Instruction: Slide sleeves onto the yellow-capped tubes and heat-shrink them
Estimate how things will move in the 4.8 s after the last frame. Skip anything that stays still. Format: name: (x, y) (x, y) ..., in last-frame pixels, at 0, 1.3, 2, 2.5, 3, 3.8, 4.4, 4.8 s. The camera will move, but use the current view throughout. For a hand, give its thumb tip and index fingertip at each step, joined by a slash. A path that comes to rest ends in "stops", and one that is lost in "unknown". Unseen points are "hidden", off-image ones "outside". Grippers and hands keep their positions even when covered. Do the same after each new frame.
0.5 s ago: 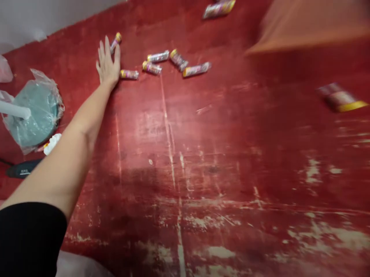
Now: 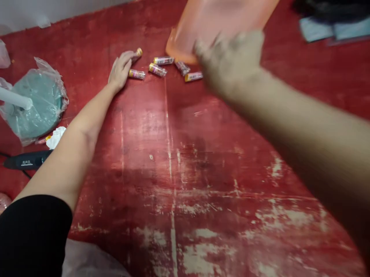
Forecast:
orange plastic scoop: (223, 23) hidden (229, 276) (209, 224) (174, 233) (157, 262) stops
black heat gun: (28, 161) (28, 161) (28, 161) (28, 161) (28, 161) (28, 194) hidden outside
bunch of sleeved yellow-capped tubes: (162, 68) (170, 147) (154, 182) (175, 187) (159, 211) (151, 232) stops
translucent plastic bag of tubes: (92, 260) (92, 260) (92, 260) (92, 260) (92, 260) outside outside outside
left hand: (137, 58)/(140, 56) (189, 152)/(190, 146) (151, 229)/(146, 176) (175, 215)/(177, 180) (84, 229)/(98, 208) outside outside outside

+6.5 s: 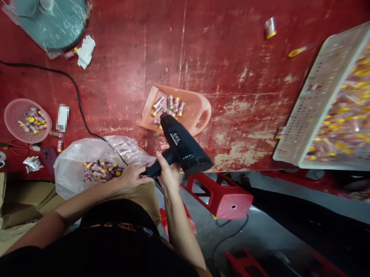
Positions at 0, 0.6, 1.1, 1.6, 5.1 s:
black heat gun: (184, 145) (183, 156) (193, 147) (198, 138) hidden
left hand: (153, 181)/(143, 178) (151, 189)/(144, 183) (157, 179)/(146, 177) (162, 169)/(154, 169) unknown
right hand: (159, 154)/(164, 153) (159, 160)/(162, 162) (167, 151)/(171, 156) (171, 141)/(176, 145) unknown

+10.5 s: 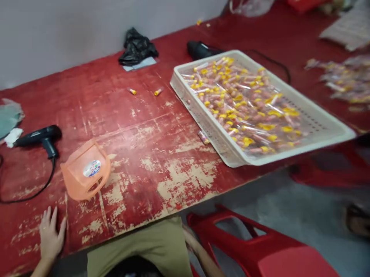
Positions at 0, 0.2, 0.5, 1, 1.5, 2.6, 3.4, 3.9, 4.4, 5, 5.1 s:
orange plastic scoop: (87, 169) (87, 169) (105, 170) (112, 127) (109, 123) (105, 134) (118, 89) stops
white perforated tray of tubes: (251, 106) (251, 106) (251, 106) (251, 106) (251, 106) (251, 106) (251, 106) (231, 107) (212, 151) (168, 164) (166, 160)
sleeved yellow-capped tube: (204, 138) (204, 138) (204, 138) (204, 138) (180, 136) hidden hidden hidden hidden hidden hidden
clear yellow-capped tube: (158, 92) (158, 92) (158, 92) (158, 92) (158, 92) (155, 94) (242, 139) (263, 173) (289, 215) (249, 184) (240, 170)
clear yellow-capped tube: (132, 92) (132, 92) (132, 92) (132, 92) (132, 92) (132, 92) hidden hidden (289, 215) (246, 188) (237, 174)
left hand: (62, 221)/(55, 207) (52, 231)/(44, 220) (98, 200)/(93, 186) (110, 145)/(106, 133) (86, 183)/(83, 175) (91, 151)/(97, 145) (173, 101)/(182, 87) (207, 114)/(206, 116) (196, 180)/(186, 172) (115, 182)/(114, 169) (105, 171)/(103, 159)

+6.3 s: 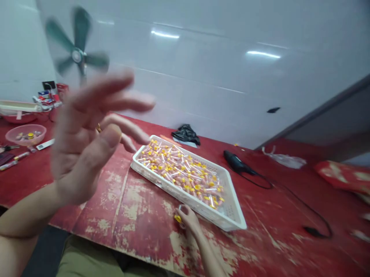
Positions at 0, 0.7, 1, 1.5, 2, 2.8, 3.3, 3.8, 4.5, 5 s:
orange plastic scoop: (169, 141) (169, 141) (169, 141) (169, 141) (169, 141) (169, 141) (174, 139) (179, 136) (174, 136) (176, 136)
white perforated tray of tubes: (186, 178) (196, 166) (190, 162) (182, 155) (175, 158) (172, 148) (176, 143) (177, 139) (175, 148) (178, 160)
clear yellow-capped tube: (179, 219) (176, 201) stops
left hand: (116, 142)/(120, 104) (141, 152)/(137, 152) (136, 147)/(131, 148) (137, 139)/(130, 140) (164, 134)/(161, 135) (162, 129)/(161, 130) (163, 130)/(162, 132) (165, 133)/(164, 134) (160, 135)/(160, 137) (163, 138)/(161, 133)
right hand: (176, 208)/(180, 209) (242, 214)/(250, 219) (225, 206)/(232, 207) (215, 165)/(220, 165) (184, 145)/(186, 145) (177, 130)/(176, 138) unknown

